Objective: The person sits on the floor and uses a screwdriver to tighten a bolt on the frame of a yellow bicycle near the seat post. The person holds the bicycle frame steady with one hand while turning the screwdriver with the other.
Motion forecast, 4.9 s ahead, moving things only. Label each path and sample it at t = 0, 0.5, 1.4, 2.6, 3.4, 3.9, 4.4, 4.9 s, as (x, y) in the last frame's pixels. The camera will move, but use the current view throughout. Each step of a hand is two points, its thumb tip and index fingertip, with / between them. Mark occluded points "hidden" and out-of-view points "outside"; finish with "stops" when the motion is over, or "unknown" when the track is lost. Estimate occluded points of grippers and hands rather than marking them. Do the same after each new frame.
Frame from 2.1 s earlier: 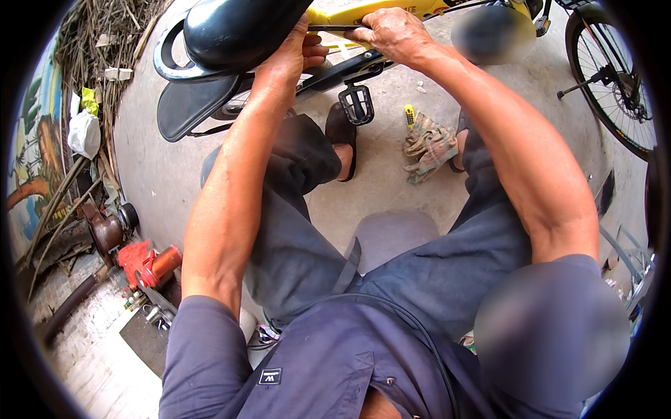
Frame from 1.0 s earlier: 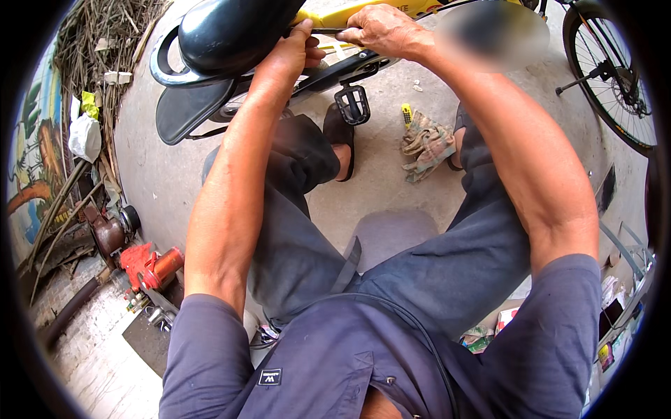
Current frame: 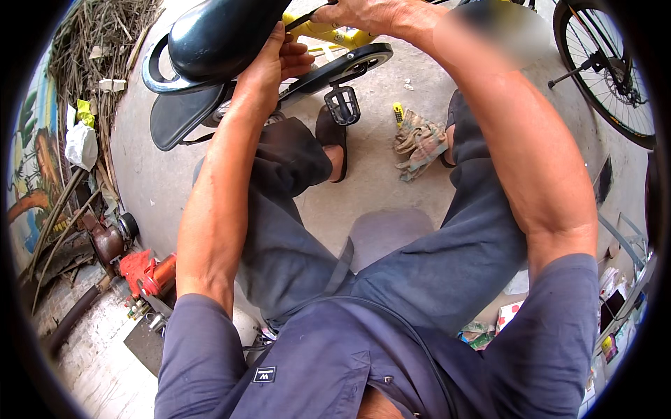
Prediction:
slim black metal hand tool: (306, 18) (305, 19) (304, 15) (317, 18) (320, 36) (325, 35) (315, 40) (316, 36)
left hand: (279, 24)/(295, 37) (278, 24)/(295, 35) (279, 24)/(296, 36) (297, 35)/(298, 39) (293, 42)/(291, 44) (290, 43)/(294, 41) (284, 43)/(285, 39) (284, 43)/(285, 38)
right hand: (325, 17)/(347, 9) (325, 12)/(345, 7) (330, 12)/(345, 4) (343, 19)/(356, 22) (335, 42)/(342, 39) (338, 43)/(345, 38) (324, 47)/(329, 42) (323, 43)/(328, 39)

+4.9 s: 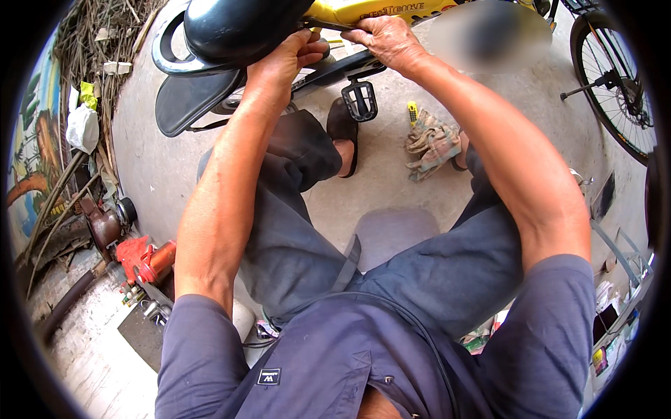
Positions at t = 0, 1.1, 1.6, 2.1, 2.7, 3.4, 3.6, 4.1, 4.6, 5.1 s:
slim black metal hand tool: (338, 27) (341, 25) (339, 25) (350, 24) (346, 9) (346, 6) (345, 7) (342, 4) (355, 5) (368, 5)
left hand: (307, 31)/(307, 26) (312, 18)/(311, 21) (317, 10)/(317, 18) (320, 6)/(327, 19) (312, 8)/(330, 26) (313, 7)/(333, 23) (314, 5)/(333, 24) (311, 7)/(331, 24) (317, 7)/(333, 24) (324, 8)/(335, 23)
right hand: (346, 35)/(350, 31) (339, 32)/(369, 30) (343, 32)/(367, 32) (354, 26)/(384, 27) (355, 13)/(395, 8) (353, 9)/(392, 3) (351, 10)/(393, 4) (348, 7)/outside (366, 10)/(385, 3) (383, 7)/(400, 6)

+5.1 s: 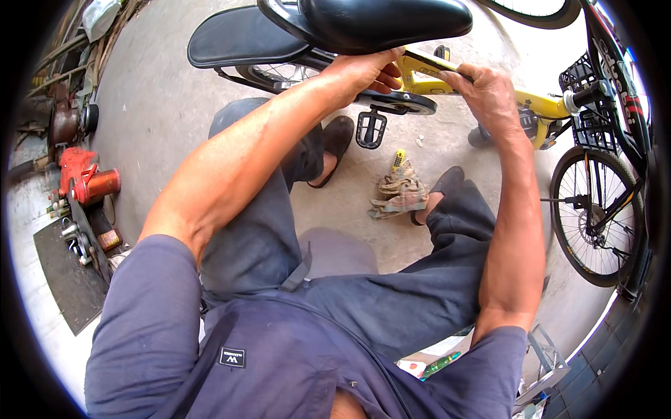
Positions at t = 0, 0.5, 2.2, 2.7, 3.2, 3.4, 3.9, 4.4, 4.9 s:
slim black metal hand tool: (435, 64) (422, 70) (408, 66) (415, 52) (416, 51) (417, 51) (422, 54) (424, 63) (408, 71)
left hand: (409, 47)/(402, 60) (405, 53)/(397, 60) (398, 42)/(389, 50) (395, 38)/(392, 53) (391, 38)/(388, 51) (392, 40)/(389, 51) (394, 40)/(390, 55) (399, 50)/(392, 58) (396, 49)/(388, 53)
right hand: (446, 73)/(456, 79) (426, 78)/(430, 84) (407, 75)/(422, 83) (423, 61)/(448, 69) (424, 57)/(446, 63) (424, 58)/(445, 63) (430, 60)/(441, 60) (433, 69)/(440, 67) (412, 80)/(418, 82)

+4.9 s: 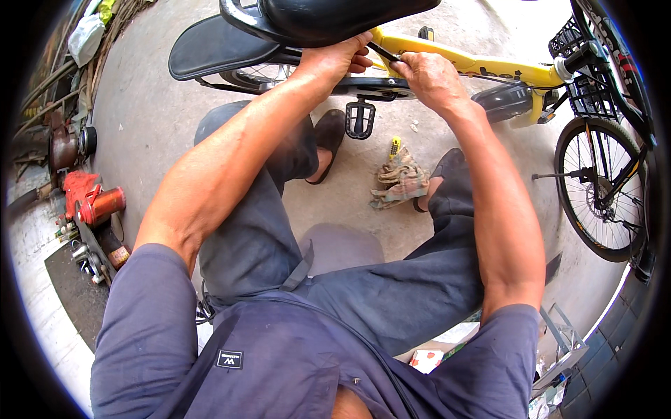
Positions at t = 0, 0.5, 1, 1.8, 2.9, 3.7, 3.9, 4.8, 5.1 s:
slim black metal hand tool: (389, 56) (389, 52) (386, 52) (392, 51) (397, 33) (404, 37) (403, 38) (404, 46) (393, 53)
right hand: (394, 65)/(402, 66) (391, 58)/(400, 60) (387, 59)/(397, 63) (393, 61)/(413, 65) (401, 37)/(421, 36) (412, 44)/(423, 44) (411, 42)/(418, 43) (411, 53)/(417, 53) (397, 60)/(404, 61)

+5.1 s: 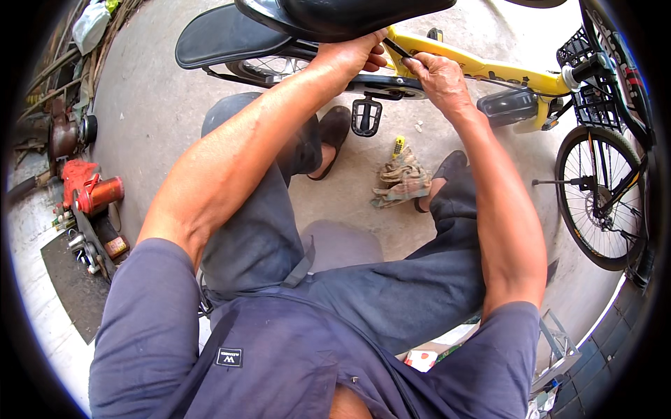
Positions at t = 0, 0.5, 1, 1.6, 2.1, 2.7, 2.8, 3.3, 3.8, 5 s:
slim black metal hand tool: (403, 52) (396, 52) (397, 52) (403, 39) (402, 38) (403, 37) (403, 38) (403, 37) (402, 38) (411, 41)
left hand: (390, 30)/(382, 38) (384, 31)/(376, 39) (386, 29)/(378, 38) (377, 24)/(375, 34) (377, 23)/(375, 33) (375, 22)/(379, 40) (374, 22)/(379, 39) (375, 20)/(378, 39) (375, 19)/(377, 41) (378, 27)/(379, 41)
right hand: (406, 60)/(413, 61) (396, 58)/(403, 65) (397, 59)/(406, 63) (412, 46)/(427, 50) (410, 45)/(425, 44) (408, 45)/(425, 46) (409, 45)/(424, 46) (408, 45)/(425, 46) (409, 46)/(425, 45) (420, 48)/(424, 48)

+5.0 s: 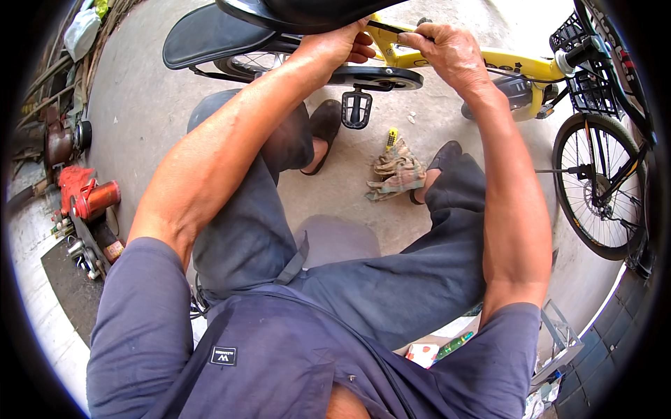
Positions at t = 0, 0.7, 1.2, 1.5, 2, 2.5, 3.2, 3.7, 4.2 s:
slim black metal hand tool: (397, 30) (384, 43) (384, 44) (388, 44) (393, 44) (401, 35) (399, 22) stops
right hand: (407, 37)/(412, 36) (384, 52)/(385, 47) (379, 47)/(390, 49) (381, 52)/(401, 68) (392, 54)/(405, 56) (407, 44)/(416, 44) (409, 27)/(426, 28) stops

